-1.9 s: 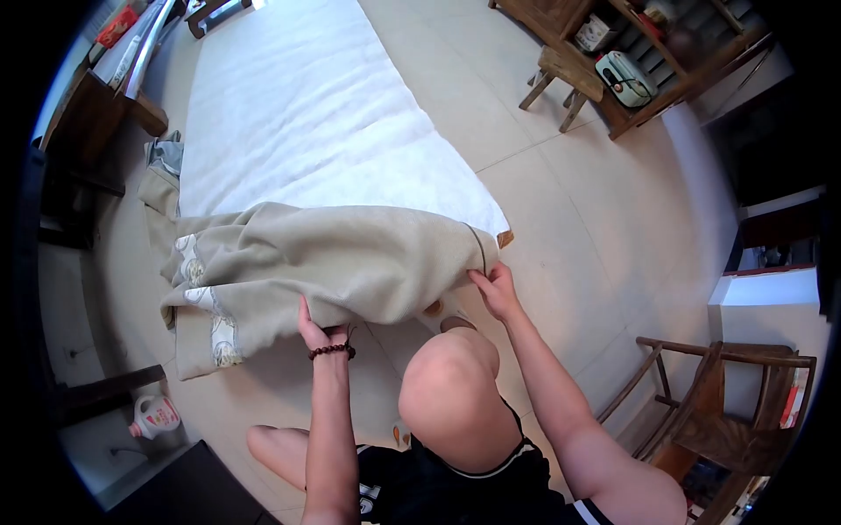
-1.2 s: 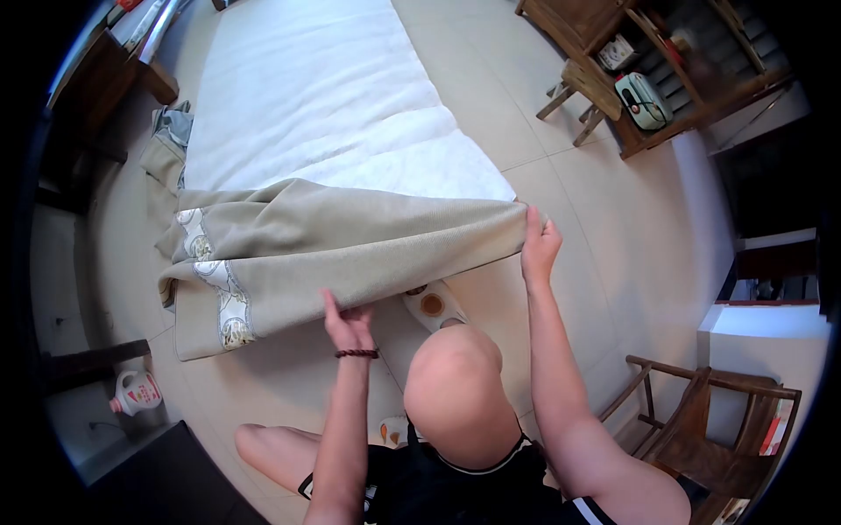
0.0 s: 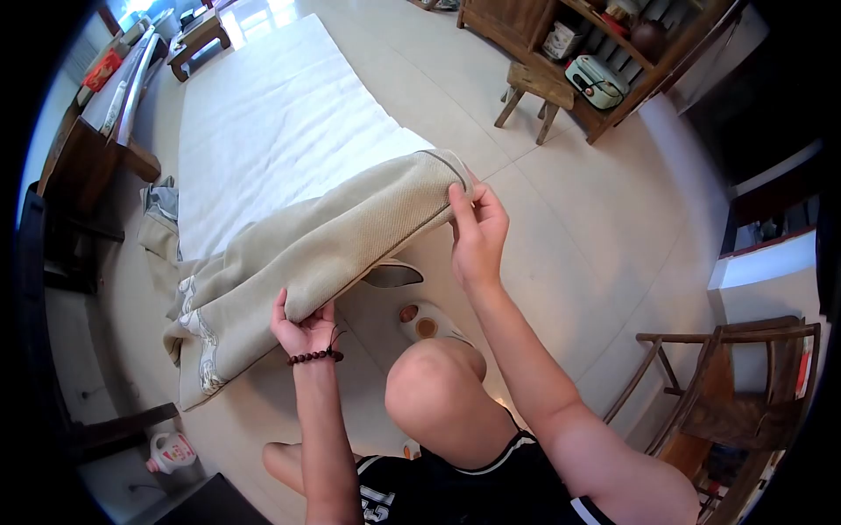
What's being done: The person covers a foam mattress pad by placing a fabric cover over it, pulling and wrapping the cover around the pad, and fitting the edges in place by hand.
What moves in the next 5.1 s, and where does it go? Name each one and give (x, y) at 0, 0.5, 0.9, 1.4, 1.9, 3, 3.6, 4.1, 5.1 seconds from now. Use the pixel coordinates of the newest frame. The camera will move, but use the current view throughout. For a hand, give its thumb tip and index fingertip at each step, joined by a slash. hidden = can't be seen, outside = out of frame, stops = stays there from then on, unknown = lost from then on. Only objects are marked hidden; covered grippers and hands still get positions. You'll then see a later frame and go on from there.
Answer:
beige and grey fabric cover with patterned stripe: (302, 252) (280, 251) (275, 273) (265, 297) (261, 290) (278, 277) (67, 265) hidden hidden
white foam mattress pad: (279, 138) (271, 132) (272, 147) (241, 158) (241, 158) (254, 157) (66, 131) hidden hidden
left hand: (282, 290)/(295, 280) (279, 290)/(294, 281) (314, 304)/(326, 296) (318, 336)/(328, 336) (266, 357)/(274, 367) (250, 357)/(257, 354) (61, 395)/(76, 383) unknown
right hand: (456, 189)/(457, 202) (463, 155)/(460, 171) (472, 200)/(460, 207) (450, 240)/(463, 236) (490, 213)/(501, 222) (415, 248)/(408, 250) unknown

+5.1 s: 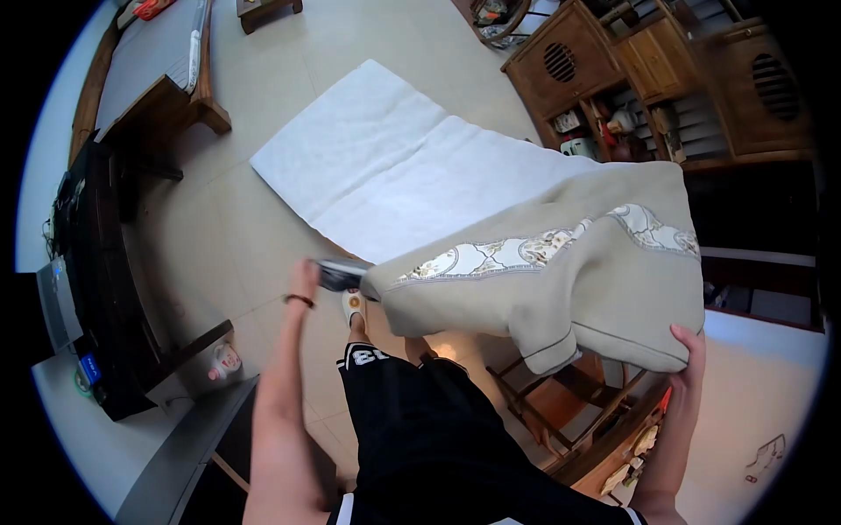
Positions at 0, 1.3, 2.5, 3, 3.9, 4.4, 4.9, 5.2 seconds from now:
beige and grey fabric cover with patterned stripe: (552, 269) (458, 273) (487, 262) (474, 205) (523, 238) (505, 245) (490, 252) (490, 206)
white foam mattress pad: (401, 171) (369, 189) (411, 169) (384, 93) (417, 91) (456, 98) (459, 115) (462, 82)
left hand: (314, 265)/(309, 261) (347, 372)/(344, 353) (255, 275)/(250, 272) (411, 281)/(417, 301) (398, 267)/(397, 270) (422, 265)/(409, 269) (469, 274)/(451, 275) (513, 249)/(491, 249)
right hand: (676, 329)/(677, 305) (628, 282)/(622, 275) (635, 301)/(633, 293) (608, 305)/(611, 294) (654, 346)/(653, 328) (640, 355)/(627, 352) (539, 380)/(555, 367) (547, 291)/(550, 270)

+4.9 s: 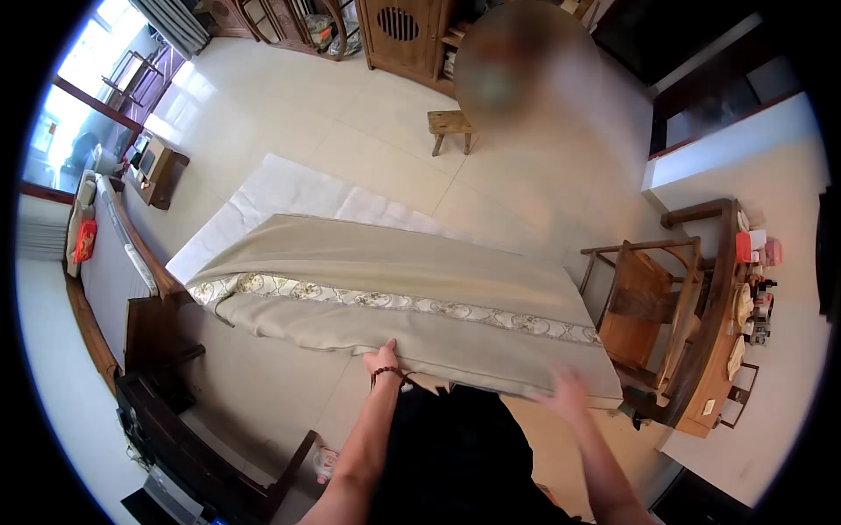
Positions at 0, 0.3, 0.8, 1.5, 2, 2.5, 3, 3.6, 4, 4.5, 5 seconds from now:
beige and grey fabric cover with patterned stripe: (407, 299) (371, 263) (295, 218) (292, 96) (271, 83) (260, 61) (252, 38) (260, 36) (264, 29) (255, 37) (265, 59)
white foam mattress pad: (296, 197) (259, 184) (219, 168) (196, 42) (197, 51) (210, 40) (205, 41) (192, 42) (187, 55) (183, 71) (182, 84)
left hand: (394, 338)/(384, 345) (424, 284)/(408, 295) (281, 220)/(294, 230) (265, 135)/(261, 136) (235, 87)/(226, 71) (216, 67)/(215, 64) (212, 46)/(221, 45) (216, 35)/(224, 42) (216, 34)/(220, 44) (221, 39)/(223, 50) (232, 73)/(230, 85)
right hand: (531, 397)/(552, 366) (480, 309)/(473, 282) (504, 216)/(499, 198) (341, 113)/(354, 97) (286, 98)/(295, 80) (254, 60)/(267, 46) (252, 48)/(264, 38) (249, 46)/(259, 46) (240, 51)/(246, 52) (227, 68)/(228, 71) (221, 86)/(223, 84)

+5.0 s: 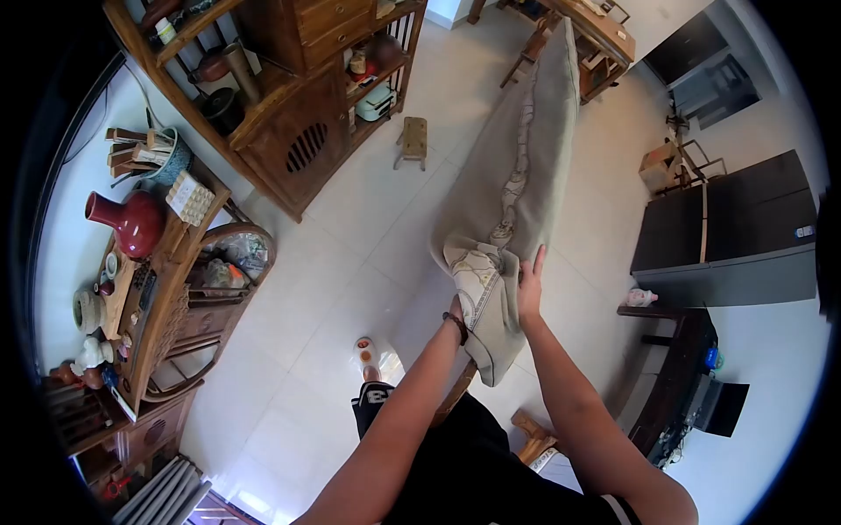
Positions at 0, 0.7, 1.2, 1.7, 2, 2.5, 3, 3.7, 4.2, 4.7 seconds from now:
beige and grey fabric cover with patterned stripe: (510, 203) (514, 223) (512, 219) (532, 206) (532, 213) (509, 225) (511, 216) (534, 221) (535, 236) (551, 221)
white foam mattress pad: (453, 387) (443, 400) (431, 392) (448, 392) (444, 390) (435, 390) (434, 390) (432, 391) (428, 389) (461, 377)
left hand: (466, 286)/(482, 285) (463, 333)/(469, 326) (412, 345)/(420, 348) (471, 292)/(483, 296) (452, 292)/(460, 294) (436, 298)/(449, 302) (437, 326)/(439, 318) (478, 357)/(487, 335) (410, 350)/(401, 354) (388, 355)/(385, 355)
right hand: (519, 272)/(520, 267) (539, 240)/(552, 239) (540, 234)/(556, 232) (539, 247)/(553, 247) (536, 249)/(552, 244) (525, 234)/(542, 229) (521, 230)/(539, 228) (502, 264)/(524, 260) (497, 333)/(504, 332) (498, 329)/(528, 321)

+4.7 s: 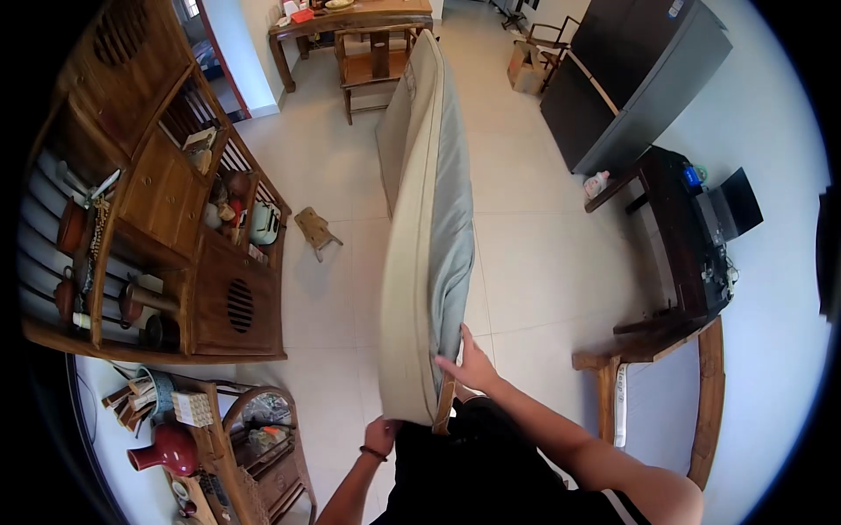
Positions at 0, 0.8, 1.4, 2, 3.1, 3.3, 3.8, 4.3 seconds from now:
beige and grey fabric cover with patterned stripe: (427, 230) (434, 238) (424, 256) (434, 229) (371, 219) (360, 220) (362, 232) (364, 215)
white foam mattress pad: (444, 407) (434, 391) (425, 386) (427, 383) (434, 286) (432, 277) (423, 270) (438, 314)
left hand: (395, 422)/(395, 421) (401, 370)/(399, 366) (352, 392)/(350, 388) (405, 401)/(383, 398) (378, 430)/(363, 428) (376, 436)/(360, 432) (412, 429)/(389, 427) (444, 407)/(420, 409)
right hand: (445, 352)/(466, 326) (428, 349)/(444, 332) (429, 338)/(436, 334) (400, 344)/(403, 342) (383, 290)/(371, 286) (397, 294)/(385, 290) (417, 291)/(408, 286) (392, 266)/(380, 268)

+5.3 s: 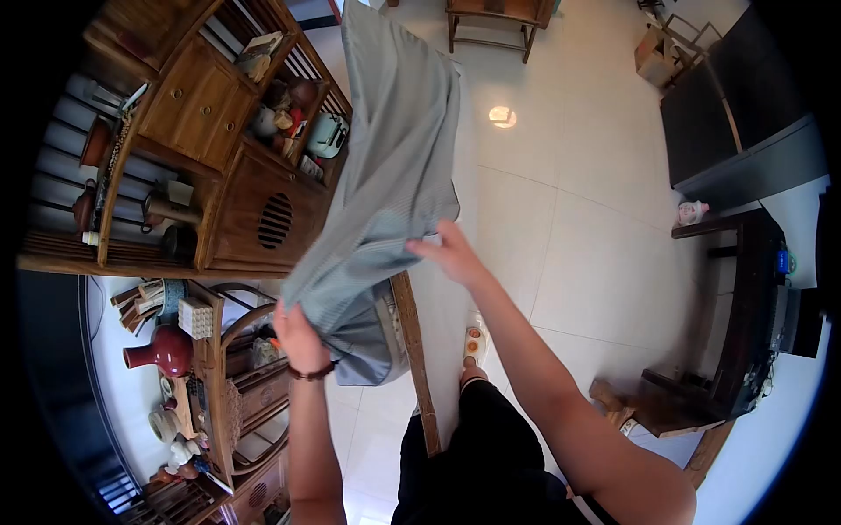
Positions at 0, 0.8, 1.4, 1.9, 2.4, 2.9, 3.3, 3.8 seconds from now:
beige and grey fabric cover with patterned stripe: (388, 203) (324, 178) (269, 156) (279, 190) (330, 225) (372, 230) (374, 210) (344, 234)
left hand: (291, 298)/(296, 281) (166, 197)/(186, 184) (114, 156)/(127, 150) (135, 153)/(143, 153) (199, 251)/(198, 250) (354, 335)/(344, 342) (367, 319)/(389, 319) (359, 385)/(351, 377)
right hand: (413, 243)/(410, 232) (407, 202)/(425, 182) (310, 149)/(298, 152) (293, 368)/(302, 349) (349, 380)/(351, 371) (411, 378)/(402, 374) (407, 377)/(402, 372) (437, 389)/(433, 382)

